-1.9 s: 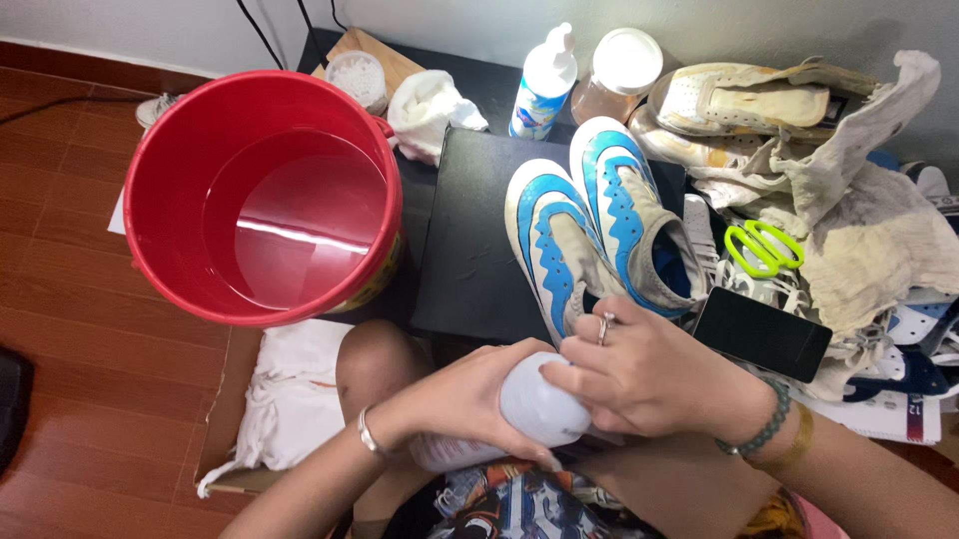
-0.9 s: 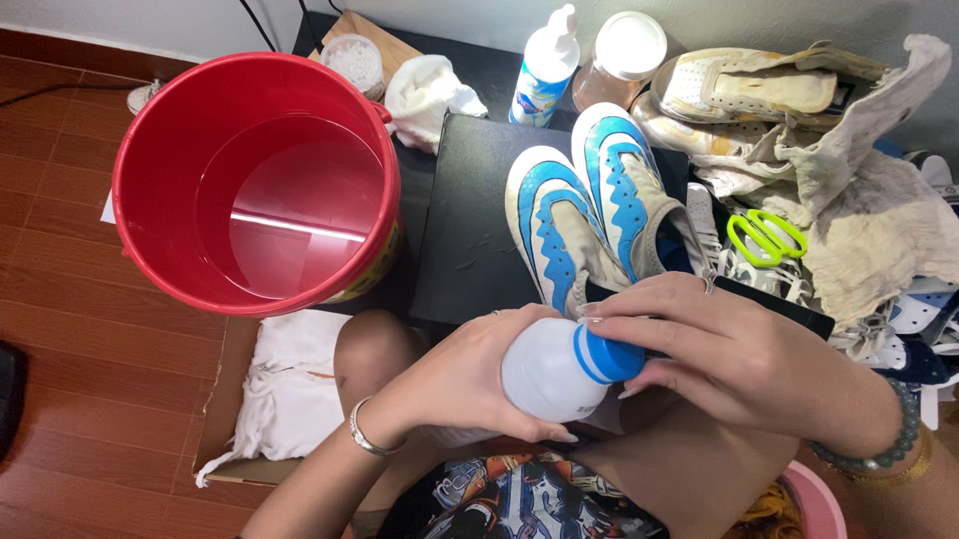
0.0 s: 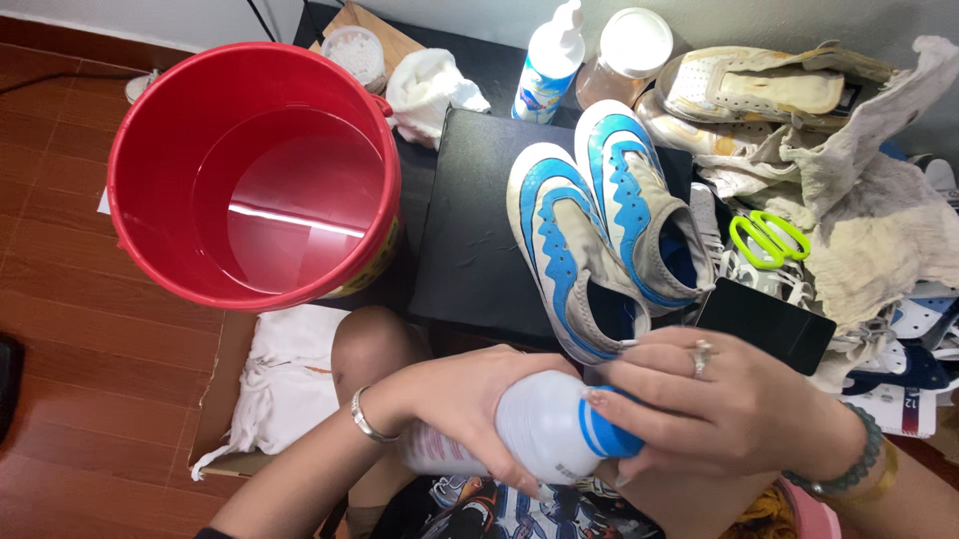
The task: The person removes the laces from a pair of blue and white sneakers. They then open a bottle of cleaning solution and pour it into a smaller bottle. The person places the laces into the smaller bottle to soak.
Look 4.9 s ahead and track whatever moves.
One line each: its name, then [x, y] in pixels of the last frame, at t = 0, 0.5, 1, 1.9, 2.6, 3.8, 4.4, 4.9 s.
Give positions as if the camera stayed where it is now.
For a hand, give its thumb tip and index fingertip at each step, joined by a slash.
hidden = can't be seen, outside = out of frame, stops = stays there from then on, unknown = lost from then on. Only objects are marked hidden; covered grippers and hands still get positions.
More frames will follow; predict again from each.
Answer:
translucent white Betagen bottle: [527, 430] [563, 394] [576, 397] [586, 345] [599, 247] [625, 181] [606, 152] [615, 180]
blue bottle cap: [614, 425] [612, 365] [641, 371] [659, 301] [709, 170] [746, 61] [705, 57] [743, 51]
left hand: [529, 496]/[579, 402] [588, 460]/[562, 338] [594, 454]/[579, 318] [623, 409]/[551, 271] [452, 290]/[438, 227] [432, 256]/[442, 210] [452, 267]/[455, 207] [472, 280]/[469, 212]
right hand: [624, 457]/[605, 400] [611, 369]/[556, 318] [634, 387]/[592, 317] [617, 363]/[585, 276] [649, 206]/[640, 168] [621, 172]/[690, 108] [581, 166]/[689, 97] [605, 192]/[682, 114]

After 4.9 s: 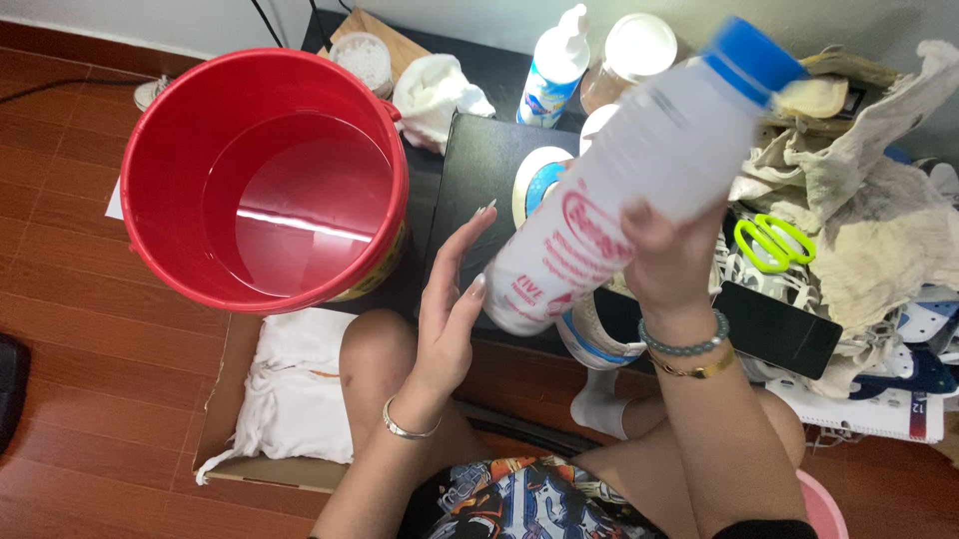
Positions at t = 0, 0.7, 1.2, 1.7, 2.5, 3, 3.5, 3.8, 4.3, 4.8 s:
translucent white Betagen bottle: [626, 187] [633, 159] [627, 181] [619, 225] [569, 232] [549, 190] [540, 157] [646, 148] [614, 184] [676, 112]
blue bottle cap: [755, 61] [772, 41] [744, 46] [787, 145] [750, 200] [735, 207] [775, 142] [765, 65] [775, 36] [786, 10]
left hand: [484, 284]/[481, 218] [547, 301]/[492, 201] [530, 320]/[515, 239] [448, 276]/[478, 236] [422, 261]/[426, 195] [443, 216]/[408, 120] [385, 184]/[371, 103] [487, 254]/[515, 218] [442, 314]/[457, 179] [397, 259]/[357, 182]
right hand: [618, 199]/[693, 123] [669, 135]/[716, 87] [745, 172]/[671, 121] [739, 231]/[679, 159] [703, 236]/[653, 185] [703, 233]/[630, 169] [669, 192]/[632, 133] [621, 210]/[700, 108] [747, 120]/[648, 105] [627, 143]/[755, 52]

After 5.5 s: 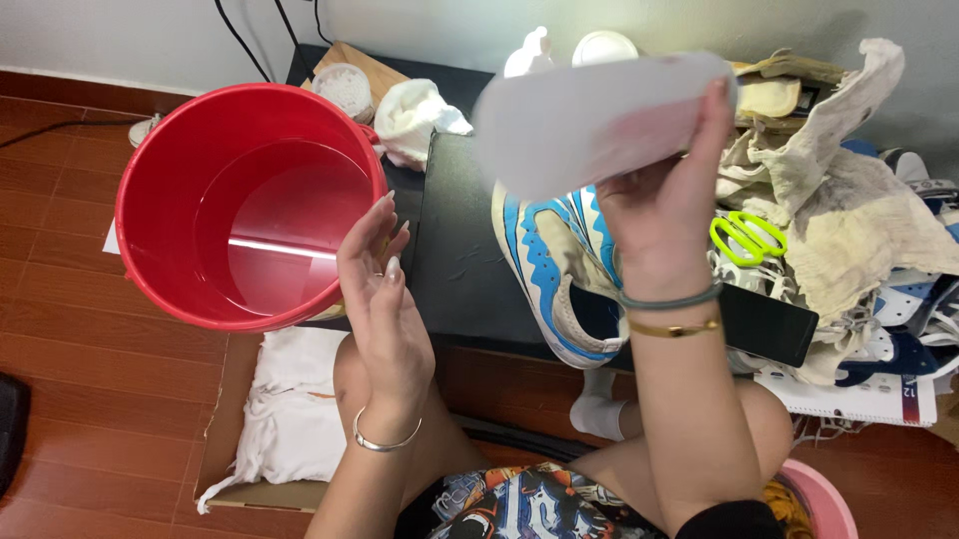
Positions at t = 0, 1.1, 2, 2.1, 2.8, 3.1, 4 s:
translucent white Betagen bottle: [599, 123] [485, 278] [485, 286] [483, 291] [493, 310] [487, 279] [482, 270]
blue bottle cap: hidden [503, 254] [494, 260] [498, 272] [507, 267] [496, 264] [483, 172]
left hand: [399, 272]/[375, 206] [525, 309]/[459, 239] [511, 329]/[489, 237] [508, 333]/[490, 237] [485, 357]/[528, 274] [534, 307]/[491, 218] [505, 335]/[457, 221]
right hand: [726, 92]/[666, 88] [467, 264]/[512, 227] [477, 273]/[490, 244] [479, 275]/[486, 240] [500, 306]/[450, 255] [483, 260]/[433, 190] [473, 191]/[476, 160]

